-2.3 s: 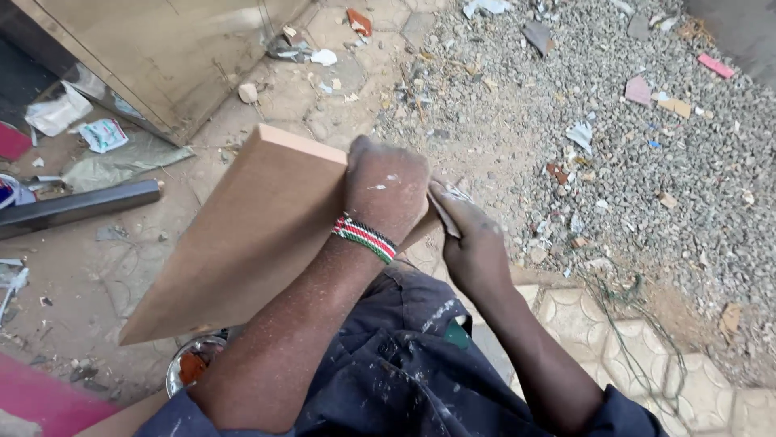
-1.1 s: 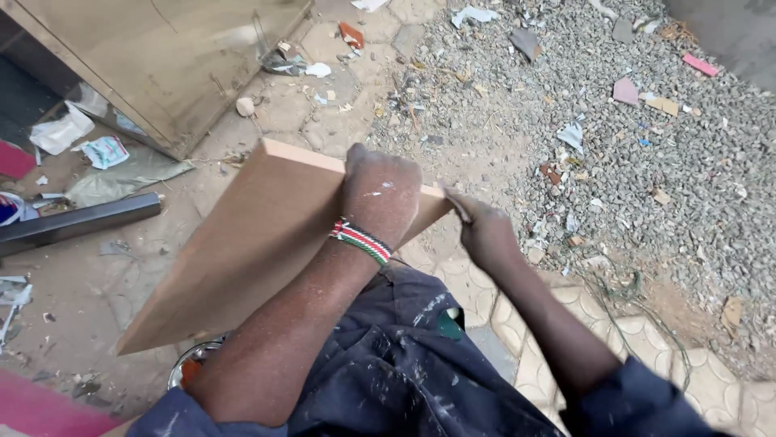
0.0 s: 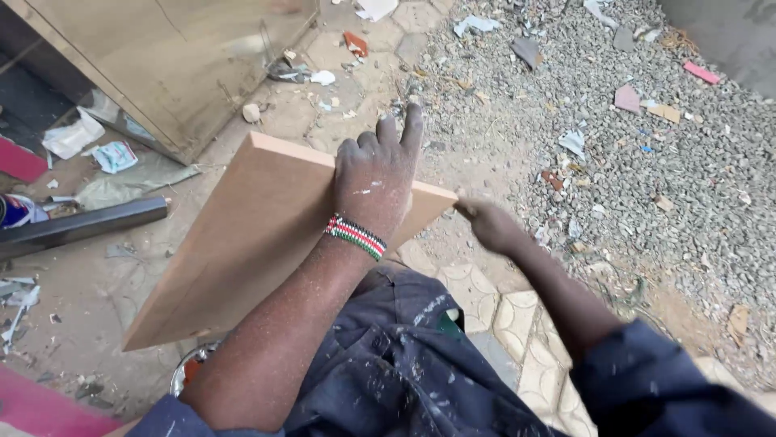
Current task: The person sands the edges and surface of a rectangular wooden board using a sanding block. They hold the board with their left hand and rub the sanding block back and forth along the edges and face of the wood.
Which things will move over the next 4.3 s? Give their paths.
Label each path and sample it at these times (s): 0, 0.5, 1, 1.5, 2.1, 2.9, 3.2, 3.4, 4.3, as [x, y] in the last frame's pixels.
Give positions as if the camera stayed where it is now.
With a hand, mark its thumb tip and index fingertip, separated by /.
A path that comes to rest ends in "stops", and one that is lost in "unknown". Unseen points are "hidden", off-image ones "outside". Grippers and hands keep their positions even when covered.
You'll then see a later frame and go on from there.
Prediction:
rectangular wooden board with hinge holes: [276, 239] [275, 235] [330, 248] [324, 245] [324, 236] [337, 233] [332, 229] [327, 237] [269, 280]
folded sandpaper: [463, 206] [432, 206] [455, 202] [365, 118] [369, 118] [451, 175] [410, 109] [417, 110] [397, 132]
left hand: [390, 167]/[413, 102] [405, 176]/[392, 179] [349, 149]/[349, 146] [371, 170]/[319, 153] [350, 148]/[328, 138] [381, 156]/[337, 125] [381, 161]/[312, 81] [345, 171]/[301, 168] [303, 191]/[267, 190]
right hand: [474, 219]/[445, 199] [430, 228]/[434, 190] [450, 220]/[435, 182] [367, 120]/[340, 109] [363, 162]/[371, 92] [442, 182]/[433, 169] [385, 116]/[386, 128] [394, 115]/[422, 134] [389, 171]/[384, 117]

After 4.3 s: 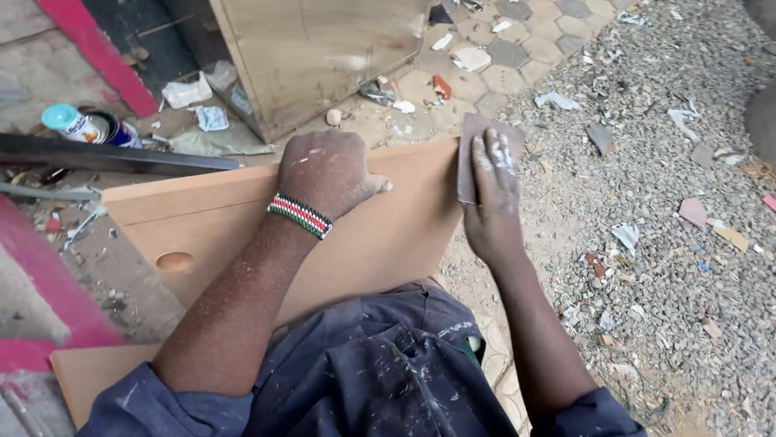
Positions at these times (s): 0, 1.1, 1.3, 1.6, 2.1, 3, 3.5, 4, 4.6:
rectangular wooden board with hinge holes: [333, 243] [300, 240] [301, 236] [298, 231] [300, 227] [298, 232] [290, 239] [290, 235] [294, 243]
folded sandpaper: [483, 155] [427, 237] [455, 234] [451, 223] [436, 225] [466, 234] [458, 238] [475, 229] [471, 226]
left hand: [389, 177]/[359, 168] [407, 206]/[409, 215] [398, 195]/[396, 202] [393, 196]/[390, 200] [396, 188]/[399, 176] [408, 193]/[405, 205] [418, 210]/[412, 219] [414, 204]/[413, 213] [419, 220]/[415, 229]
right hand: [463, 187]/[477, 140] [424, 246]/[434, 197] [449, 241]/[459, 210] [459, 244]/[444, 201] [441, 241]/[425, 199] [454, 238]/[464, 221] [445, 246]/[457, 221] [463, 248]/[472, 219] [465, 239]/[457, 227]

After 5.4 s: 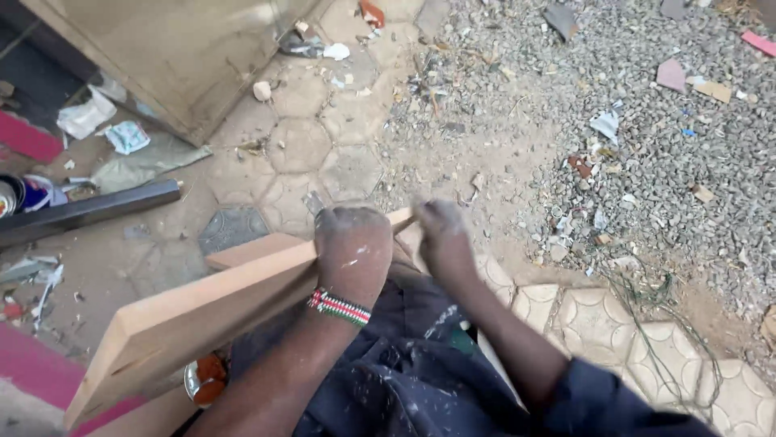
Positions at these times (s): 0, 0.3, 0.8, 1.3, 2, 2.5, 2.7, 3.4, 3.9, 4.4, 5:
rectangular wooden board with hinge holes: [236, 310] [234, 305] [233, 293] [237, 300] [239, 305] [236, 313] [236, 317] [238, 299] [237, 291] [235, 297] [241, 303]
folded sandpaper: [421, 212] [434, 214] [404, 219] [430, 199] [412, 228] [406, 233] [425, 219] [432, 209] [408, 214] [400, 232] [436, 211]
left hand: [379, 223]/[364, 232] [362, 213]/[358, 224] [365, 207]/[362, 209] [355, 209]/[358, 201] [366, 217]/[360, 222] [368, 223]/[364, 227] [373, 219]/[365, 223] [359, 217]/[353, 217] [356, 212]/[353, 211] [360, 215]/[357, 213] [355, 217]/[352, 218]
right hand: [433, 230]/[414, 211] [431, 218]/[424, 208] [401, 230]/[401, 184] [450, 209]/[412, 196] [430, 260]/[405, 216] [429, 259]/[399, 229] [440, 238]/[421, 216] [423, 224]/[435, 186] [414, 247]/[406, 216] [417, 255]/[392, 215] [450, 232]/[427, 200]

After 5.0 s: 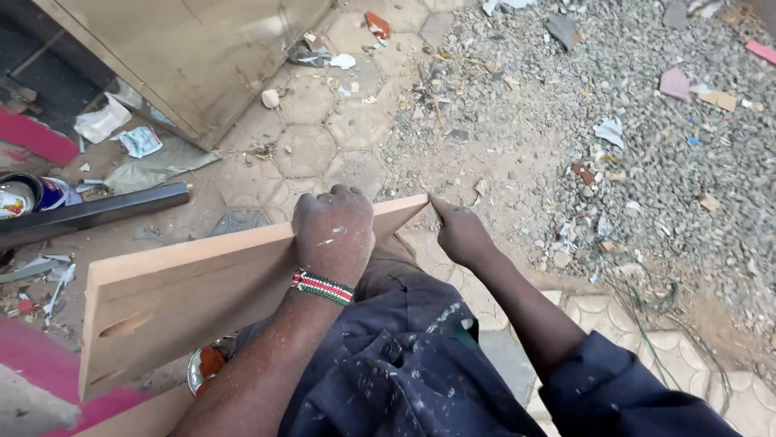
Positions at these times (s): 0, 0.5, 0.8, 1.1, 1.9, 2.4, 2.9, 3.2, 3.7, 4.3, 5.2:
rectangular wooden board with hinge holes: [242, 291] [245, 290] [246, 280] [237, 287] [241, 278] [225, 280] [250, 263] [247, 252] [256, 249] [260, 249] [247, 259]
folded sandpaper: [436, 210] [396, 218] [388, 217] [392, 223] [391, 203] [353, 215] [383, 210] [344, 197] [336, 188] [401, 172] [380, 173]
left hand: [355, 211]/[352, 212] [356, 208]/[357, 166] [355, 203]/[354, 160] [357, 209]/[355, 205] [211, 218]/[176, 225] [220, 224]/[183, 231] [278, 187]/[234, 183] [278, 191]/[252, 162] [285, 192]/[242, 166] [301, 184]/[235, 108] [304, 181]/[93, 64]
right hand: [450, 231]/[427, 199] [411, 228]/[357, 206] [396, 233]/[368, 200] [400, 250]/[372, 202] [393, 230]/[374, 175] [350, 170]/[334, 144] [392, 159]/[387, 173] [349, 125]/[344, 129] [343, 134]/[339, 102] [351, 161]/[337, 160] [327, 169]/[319, 179]

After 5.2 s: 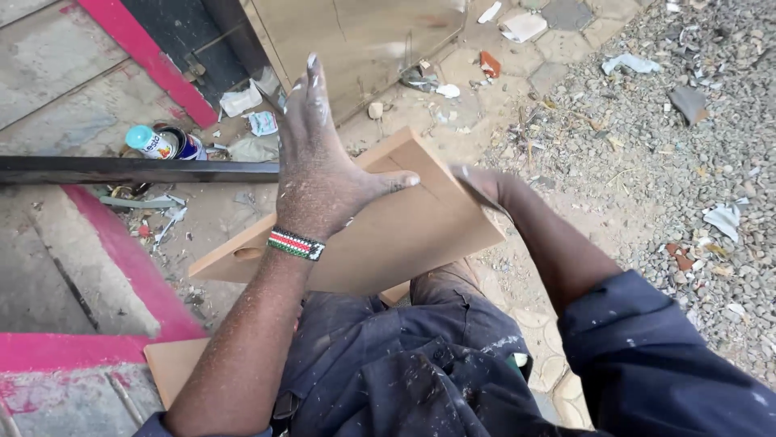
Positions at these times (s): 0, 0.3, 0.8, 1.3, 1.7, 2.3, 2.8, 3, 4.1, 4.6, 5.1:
rectangular wooden board with hinge holes: [364, 231] [369, 226] [371, 226] [369, 230] [358, 232] [360, 241] [358, 250] [358, 243] [363, 250] [359, 260] [360, 250]
folded sandpaper: [479, 194] [440, 140] [438, 155] [466, 186] [418, 183] [475, 214] [467, 184] [481, 210] [494, 224] [482, 201] [480, 220]
left hand: [424, 181]/[317, 58] [429, 172]/[333, 60] [422, 171]/[389, 145] [408, 164]/[391, 133] [395, 163]/[384, 134] [409, 170]/[395, 153] [426, 180]/[409, 166] [424, 184]/[408, 164] [429, 192]/[414, 168] [442, 199]/[374, 79] [435, 194]/[415, 167]
right hand: [433, 178]/[421, 186] [407, 71]/[409, 52] [446, 134]/[405, 65] [445, 146]/[434, 125] [430, 136]/[442, 113] [469, 223]/[464, 195] [460, 187]/[447, 157] [480, 215]/[465, 195] [491, 229]/[482, 216] [495, 210]/[457, 212] [474, 224]/[468, 195]

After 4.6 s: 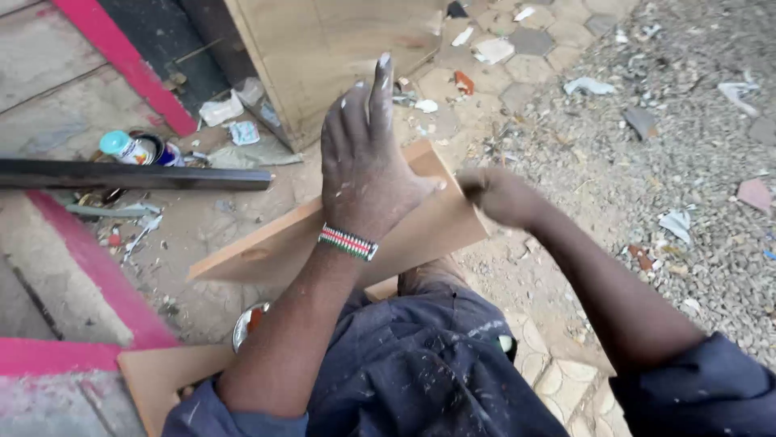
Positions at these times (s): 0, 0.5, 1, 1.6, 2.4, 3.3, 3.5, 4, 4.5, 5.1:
rectangular wooden board with hinge holes: [364, 237] [359, 234] [363, 230] [365, 230] [365, 227] [355, 224] [358, 224] [358, 217] stops
folded sandpaper: [470, 188] [471, 203] [441, 178] [471, 225] [426, 132] [474, 217] [438, 162] [436, 167] [449, 187] [440, 169]
left hand: [437, 183]/[383, 64] [430, 179]/[410, 157] [415, 171]/[412, 165] [411, 185]/[386, 164] [420, 162]/[361, 56] [408, 165]/[390, 141] [411, 159]/[402, 144] [417, 160]/[397, 144] [421, 155]/[395, 121] [419, 155]/[393, 127]
right hand: [483, 196]/[448, 200] [465, 207]/[460, 180] [453, 193]/[433, 157] [473, 232]/[460, 216] [447, 170]/[386, 125] [467, 226]/[460, 208] [441, 177]/[428, 148] [441, 179]/[423, 141] [455, 207]/[443, 174] [434, 174]/[419, 144]

